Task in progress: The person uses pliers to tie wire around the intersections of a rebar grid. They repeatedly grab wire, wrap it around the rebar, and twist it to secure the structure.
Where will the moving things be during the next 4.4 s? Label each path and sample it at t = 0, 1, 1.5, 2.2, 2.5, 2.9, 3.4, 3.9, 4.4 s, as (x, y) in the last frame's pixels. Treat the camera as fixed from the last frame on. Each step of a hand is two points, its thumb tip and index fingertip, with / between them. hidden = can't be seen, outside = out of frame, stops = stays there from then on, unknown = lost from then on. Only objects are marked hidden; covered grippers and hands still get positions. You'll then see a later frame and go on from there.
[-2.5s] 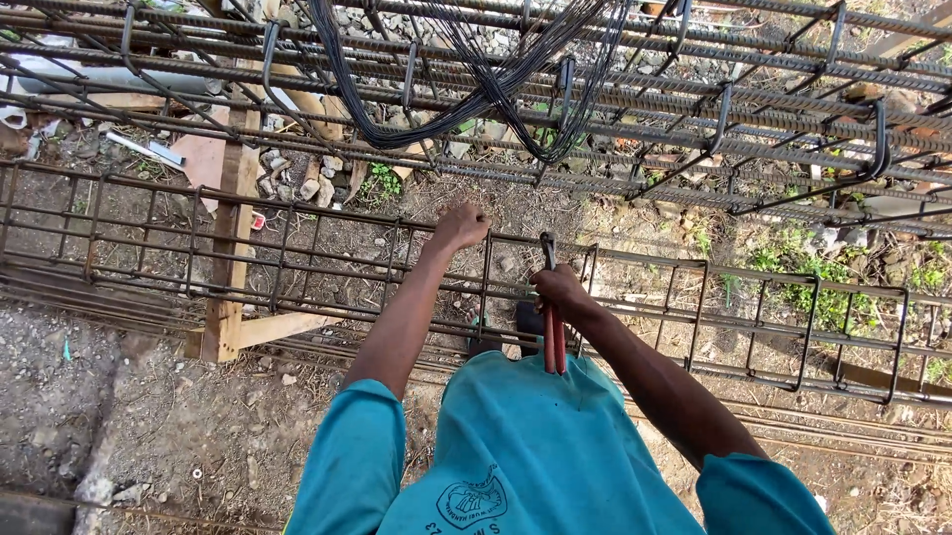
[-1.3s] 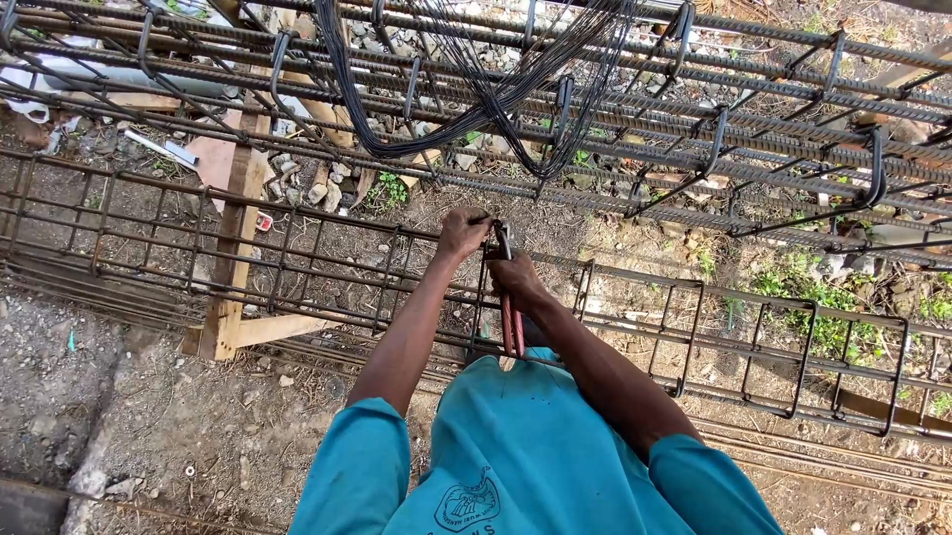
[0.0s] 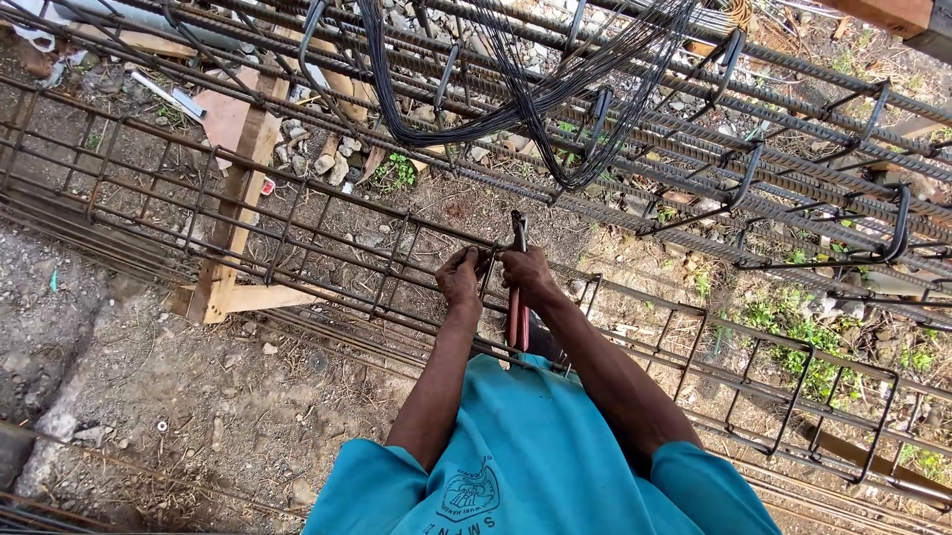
red-handled pliers: (518, 276) (526, 270) (524, 270) (526, 271) (526, 269) (519, 263) (528, 245) (532, 229) (550, 242)
left hand: (470, 251)/(469, 250) (490, 239)/(488, 240) (477, 236)/(484, 237) (490, 231)/(484, 233) (496, 231)/(492, 237) (493, 234)/(487, 239) stops
right hand: (505, 258)/(506, 259) (505, 253)/(506, 251) (505, 251)/(505, 249) (506, 252)/(505, 250) (505, 249)/(504, 247) (507, 238)/(505, 238) (492, 233)/(495, 239) (509, 232)/(511, 230) (523, 249)/(525, 247)

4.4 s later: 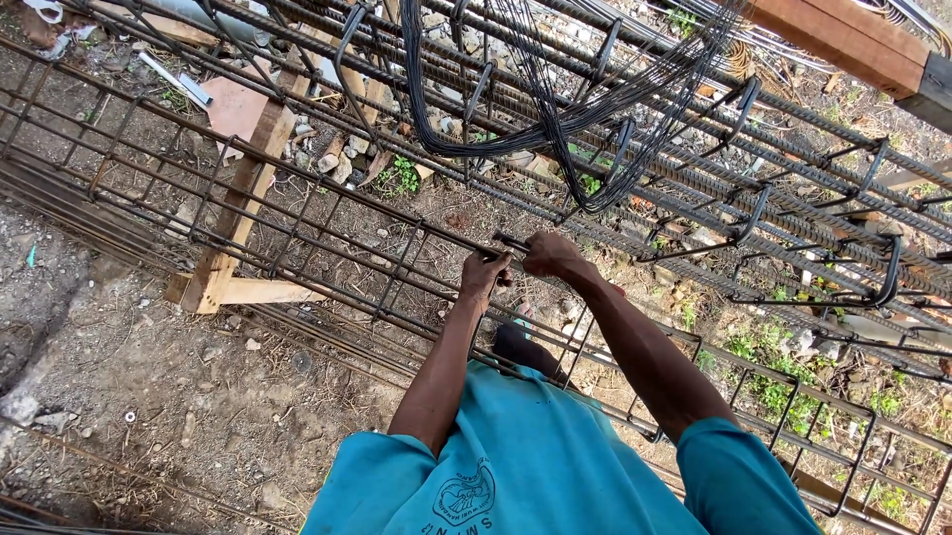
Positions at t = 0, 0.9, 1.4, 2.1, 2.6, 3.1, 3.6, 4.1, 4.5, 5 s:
red-handled pliers: (553, 260) (566, 264) (598, 253) (568, 243) (583, 250) (584, 275) (572, 259) (571, 253) stops
short piece of thin tie wire: (504, 260) (507, 237) (501, 230) (493, 232) (514, 241) (540, 228) (565, 216) (569, 213) (565, 209) (571, 206)
left hand: (508, 253)/(501, 257) (509, 239)/(509, 246) (502, 229)/(506, 241) (492, 221)/(498, 232) (518, 240)/(519, 235) (548, 273)/(556, 246) (551, 269)/(559, 234) (553, 262)/(562, 240) (552, 249)/(560, 216) (554, 249)/(566, 217)
right hand: (526, 265)/(528, 263) (544, 258)/(550, 230) (588, 265)/(578, 259) (561, 257)/(556, 245) (570, 253)/(577, 260) (551, 288)/(563, 266) (593, 278)/(613, 270) (586, 282)/(569, 231) (591, 256)/(609, 251) (587, 259)/(604, 267)

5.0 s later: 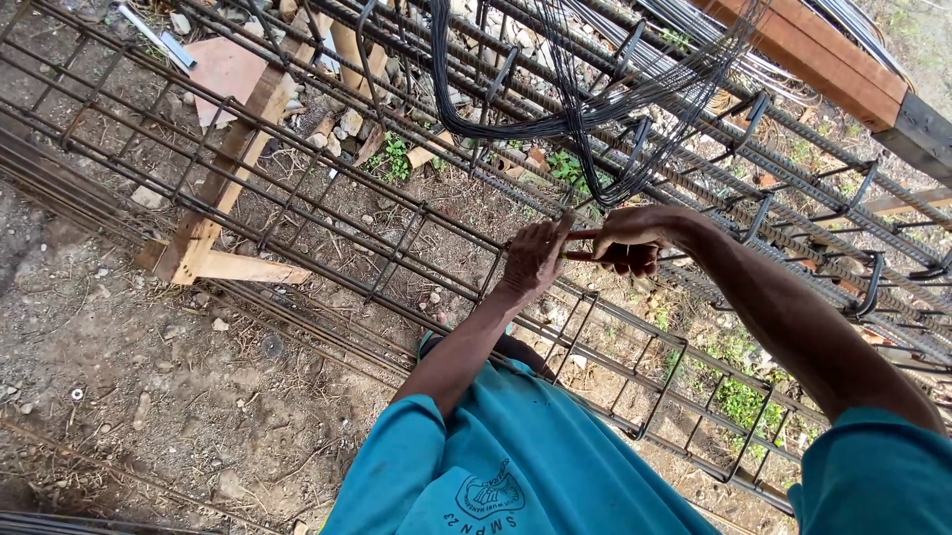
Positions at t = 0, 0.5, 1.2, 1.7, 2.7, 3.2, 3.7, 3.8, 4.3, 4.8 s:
red-handled pliers: (577, 245) (573, 241) (599, 271) (536, 386) (483, 401) (634, 372) (629, 444) (611, 453) (597, 455) (617, 418)
short piece of thin tie wire: (577, 207) hidden hidden hidden hidden hidden hidden hidden (532, 411) (563, 395)
left hand: (555, 248)/(572, 217) (564, 248)/(578, 213) (601, 285)/(592, 270) (534, 399)/(527, 384) (469, 308)/(455, 339) (435, 302)/(450, 322) (525, 389)/(521, 389) (529, 394)/(524, 389) (544, 409)/(540, 409) (556, 390)/(555, 397)
right hand: (594, 259)/(609, 268) (592, 255)/(605, 227) (622, 282)/(618, 273) (550, 397)/(550, 384) (526, 416)/(521, 394) (613, 386)/(623, 377) (603, 423)/(595, 403) (572, 444)/(561, 413) (564, 456)/(553, 429) (587, 410)/(579, 395)

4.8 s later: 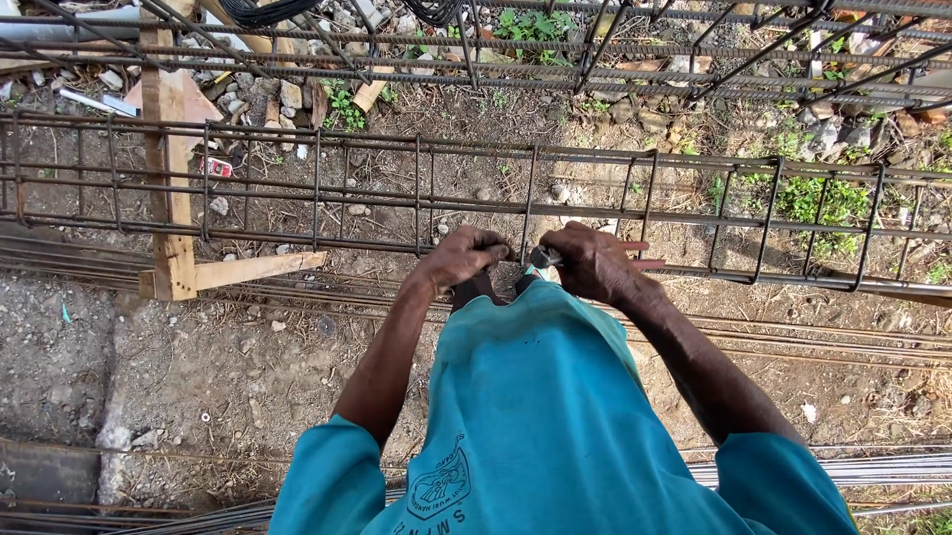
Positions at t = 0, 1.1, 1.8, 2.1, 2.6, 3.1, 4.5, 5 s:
red-handled pliers: (592, 257) (603, 310) (605, 294) (609, 300) (616, 285) (620, 283) (633, 283) (640, 245)
short piece of thin tie wire: (513, 254) (528, 206) (537, 295) (536, 294) (529, 278) (543, 269) (540, 251) (534, 246)
left hand: (501, 252)/(508, 260) (536, 204)/(524, 207) (530, 304)/(538, 293) (521, 288)/(531, 295) (514, 272)/(533, 261) (528, 266)/(548, 254) (526, 235)/(540, 230) (514, 236)/(529, 230)
right hand: (560, 262)/(544, 251) (582, 316)/(587, 314) (573, 310)/(554, 297) (582, 315)/(560, 295) (597, 284)/(581, 281) (599, 286)/(586, 282) (597, 276)/(593, 289) (602, 241)/(596, 247)

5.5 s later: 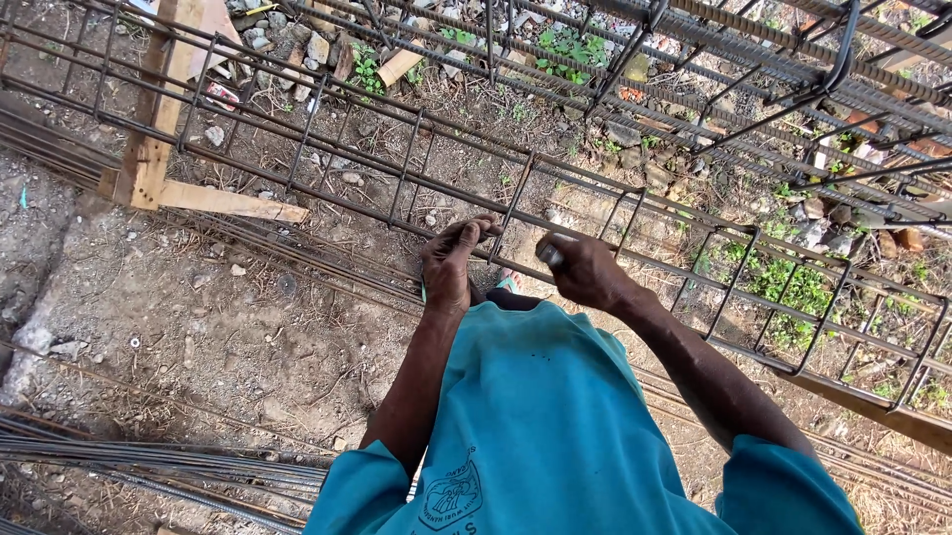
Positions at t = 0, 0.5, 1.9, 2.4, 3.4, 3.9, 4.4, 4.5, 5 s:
red-handled pliers: (577, 270) (586, 290) (572, 255) (538, 264) (524, 268) (518, 282) (517, 290) (517, 292) (538, 299)
short piece of thin tie wire: (489, 232) (491, 255) (484, 266) (482, 266) (480, 268) (489, 267) (488, 251) (488, 252) (497, 263)
left hand: (475, 224)/(489, 228) (476, 232)/(491, 241) (467, 252)/(468, 241) (462, 260)/(468, 255) (471, 265)/(477, 264) (476, 265)/(481, 265) (488, 243)/(485, 249) (489, 241)/(485, 248) (500, 264)/(498, 261)
right hand: (552, 266)/(539, 253) (542, 283)/(530, 283) (530, 273)/(520, 269) (514, 270)/(512, 265) (498, 262)/(498, 261) (494, 276)/(493, 265) (496, 276)/(498, 281) (495, 275)/(496, 280) (504, 272)/(505, 278)

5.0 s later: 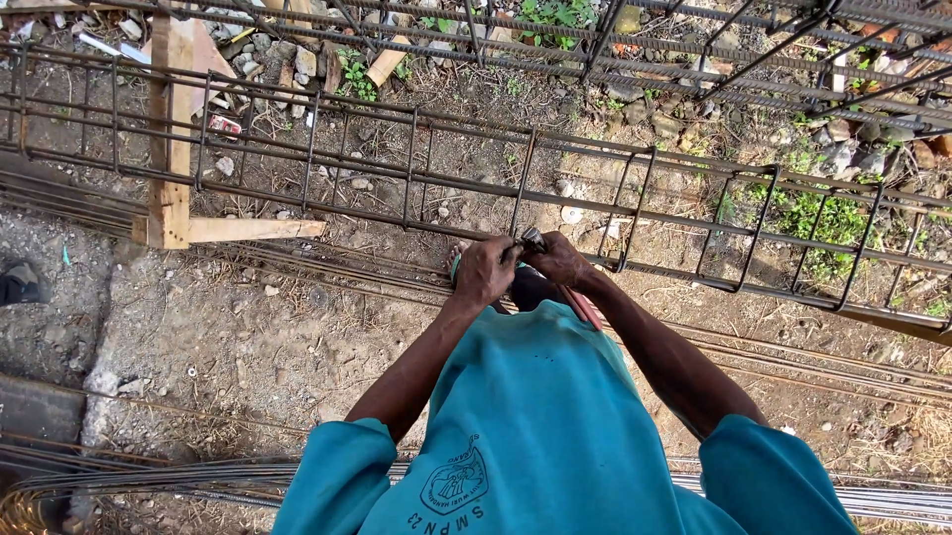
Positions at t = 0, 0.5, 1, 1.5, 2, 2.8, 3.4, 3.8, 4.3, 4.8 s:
red-handled pliers: (561, 276) (567, 265) (572, 264) (570, 261) (570, 264) (567, 265) (567, 272) (557, 279) (549, 265) (515, 302)
left hand: (517, 250)/(515, 246) (515, 271)/(519, 257) (509, 264)/(505, 246) (520, 255)/(506, 248) (522, 241)/(520, 241) (483, 231)/(496, 231) (495, 230)/(499, 229) (500, 242)/(508, 235) (509, 245)/(507, 236) (511, 240)/(511, 242)
right hand: (522, 256)/(525, 262) (520, 256)/(523, 261) (523, 255)/(525, 259) (520, 255)/(527, 258) (527, 257)/(533, 261) (524, 258)/(524, 260) (525, 259)/(523, 261) (523, 264)/(525, 269) (511, 243)/(516, 246) (494, 281)/(498, 290)

